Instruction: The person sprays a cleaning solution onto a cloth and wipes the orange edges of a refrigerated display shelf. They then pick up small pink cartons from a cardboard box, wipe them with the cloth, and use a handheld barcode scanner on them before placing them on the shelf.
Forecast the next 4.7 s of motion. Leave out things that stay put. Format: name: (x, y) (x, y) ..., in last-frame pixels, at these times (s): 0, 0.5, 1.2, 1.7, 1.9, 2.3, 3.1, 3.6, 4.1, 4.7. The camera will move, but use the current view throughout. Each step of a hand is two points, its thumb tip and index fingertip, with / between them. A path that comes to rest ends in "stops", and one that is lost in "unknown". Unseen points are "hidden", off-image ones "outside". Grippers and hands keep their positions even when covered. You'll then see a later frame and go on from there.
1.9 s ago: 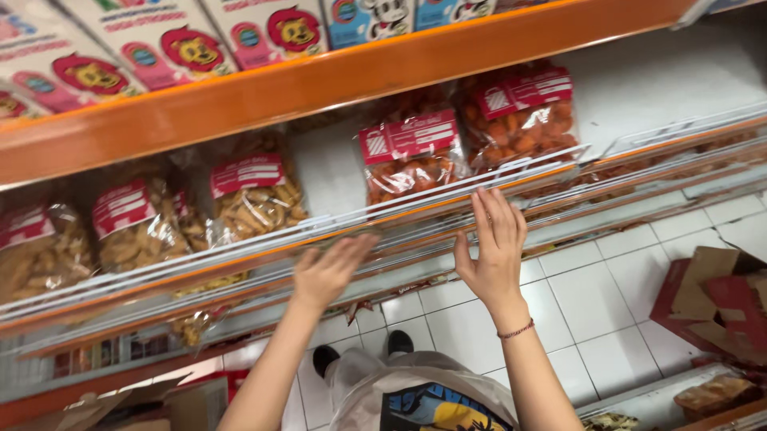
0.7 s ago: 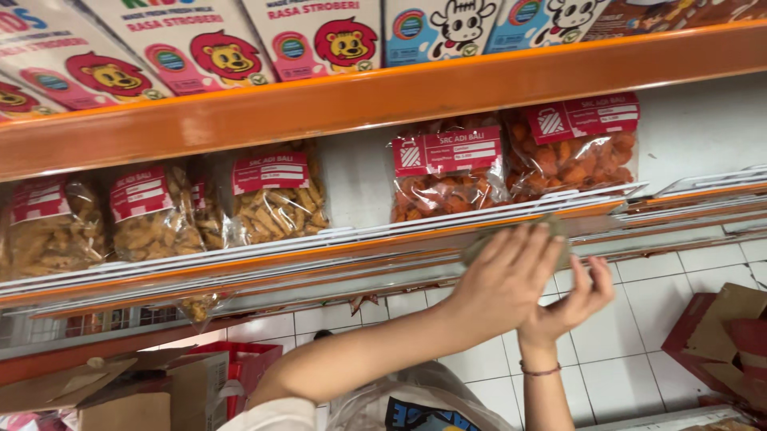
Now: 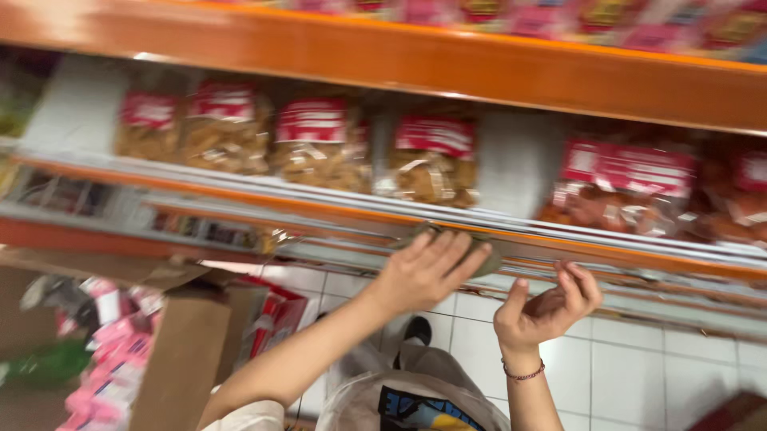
olive green cleaning pad: (451, 248) (209, 202) (92, 232) (161, 334) stops
grey checkered cloth: (62, 296) (62, 296) (62, 296) (62, 296) (79, 293) (78, 304) outside (122, 274) (242, 304) (213, 291)
left hand: (461, 269)/(486, 242) (200, 203)/(206, 191) (59, 260)/(22, 234) (89, 317)/(71, 304) (103, 293)/(95, 287) (72, 305)/(64, 299) outside (147, 349)/(145, 335) (152, 287)/(157, 241) (151, 286)/(121, 248)
right hand: (526, 276)/(563, 271) (331, 250)/(337, 239) (172, 253)/(159, 239) (92, 308)/(67, 297) (84, 319)/(58, 310) (82, 323)/(58, 315) outside (183, 271)/(171, 261) (326, 244)/(292, 242) (267, 279)/(278, 230)

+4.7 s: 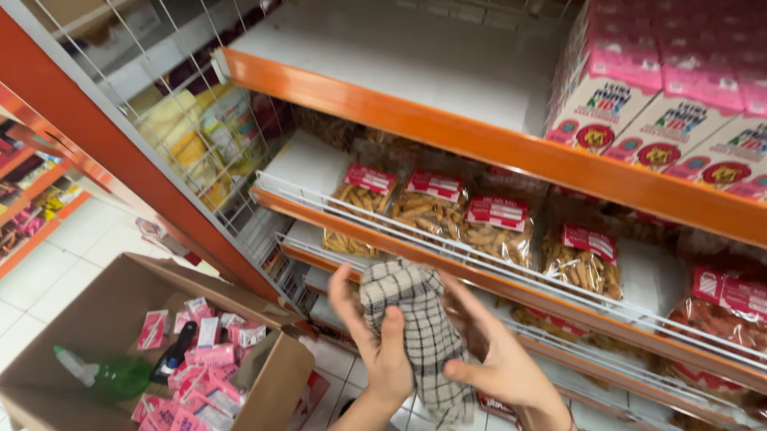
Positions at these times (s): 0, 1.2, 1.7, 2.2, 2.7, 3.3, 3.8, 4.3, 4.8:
grey checkered cloth: (416, 335) outside outside outside outside outside outside outside outside
left hand: (392, 316)/(353, 281) outside outside outside outside outside outside outside outside
right hand: (439, 339)/(444, 300) (657, 69)/(698, 27) outside outside outside outside outside outside outside

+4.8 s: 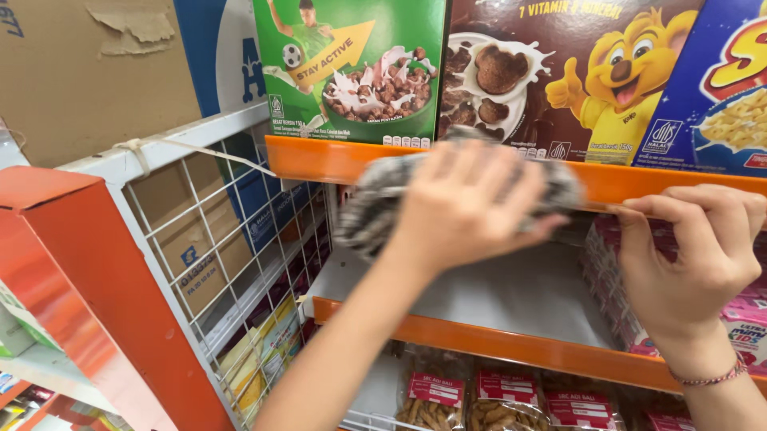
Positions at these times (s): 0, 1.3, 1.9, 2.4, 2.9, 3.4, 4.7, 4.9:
grey checkered cloth: (455, 194) outside outside outside outside outside (436, 298) (493, 360)
left hand: (562, 211)/(527, 164) outside outside outside outside outside (427, 344)/(453, 290) (519, 376)/(561, 351)
right hand: (633, 215)/(644, 222) outside outside outside outside outside (538, 367)/(535, 339) (559, 380)/(559, 363)

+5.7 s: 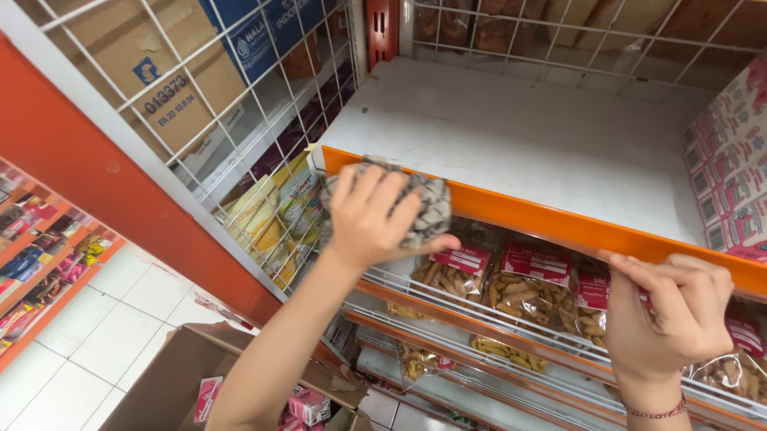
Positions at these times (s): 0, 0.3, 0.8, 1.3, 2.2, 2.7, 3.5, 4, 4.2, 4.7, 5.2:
grey checkered cloth: (389, 206) (539, 241) (365, 189) (485, 223) outside outside outside outside outside (589, 265) (348, 200)
left hand: (458, 244)/(409, 201) (630, 297)/(590, 248) (410, 211)/(378, 188) (558, 255)/(524, 221) outside outside outside outside outside (619, 280)/(642, 255) (359, 218)/(364, 182)
right hand: (616, 264)/(622, 263) (631, 269)/(634, 263) (624, 274)/(624, 261) (622, 267)/(622, 258) outside outside outside outside outside (690, 362)/(715, 316) (485, 297)/(484, 249)

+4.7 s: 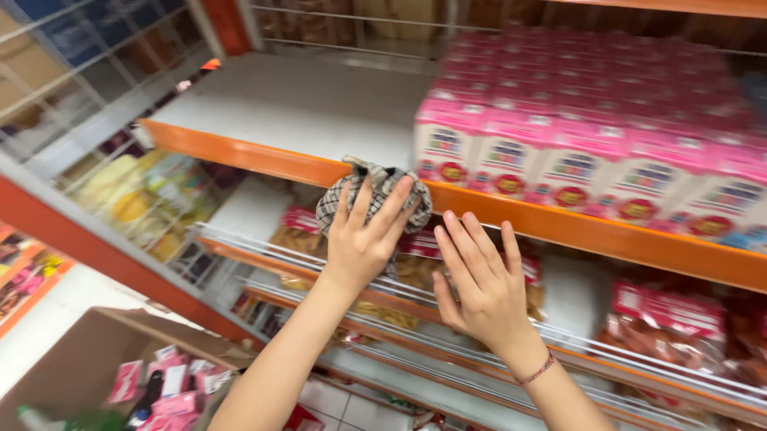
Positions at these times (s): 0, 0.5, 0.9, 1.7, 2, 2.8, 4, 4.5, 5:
grey checkered cloth: (374, 204) (219, 175) (173, 168) (284, 286) (374, 323) (285, 294) (325, 302) (274, 293) (333, 318)
left hand: (399, 214)/(413, 194) (234, 190)/(229, 158) (177, 179)/(164, 133) (310, 297)/(316, 284) (387, 343)/(400, 331) (296, 317)/(296, 290) (332, 330)/(346, 303) (288, 304)/(295, 289) (346, 332)/(354, 320)
right hand: (441, 269)/(438, 227) (309, 238)/(294, 196) (288, 238)/(275, 200) (380, 338)/(380, 323) (401, 343)/(393, 327) (364, 332)/(363, 309) (363, 347)/(372, 327) (378, 343)/(368, 325) (379, 348)/(373, 331)

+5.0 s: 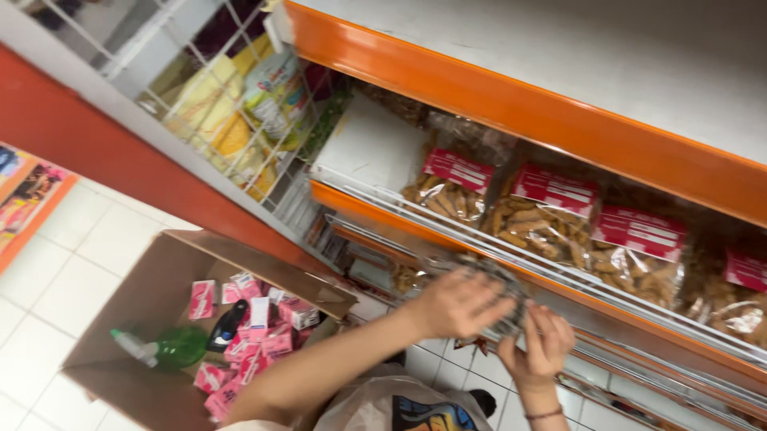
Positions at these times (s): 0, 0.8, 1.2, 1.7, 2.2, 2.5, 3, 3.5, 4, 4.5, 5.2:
grey checkered cloth: (479, 291) (455, 278) (629, 350) outside outside outside (676, 361) outside (551, 311) (411, 247) (433, 255)
left hand: (497, 310)/(512, 299) (491, 300)/(491, 279) (662, 376)/(682, 368) outside outside outside (680, 378)/(722, 374) outside (562, 317)/(578, 328) (421, 255)/(414, 243) (440, 281)/(467, 261)
right hand: (521, 323)/(523, 308) (539, 333)/(542, 324) (687, 419)/(694, 411) outside outside outside outside outside (658, 404)/(667, 400) (521, 339)/(522, 329) (485, 322)/(495, 295)

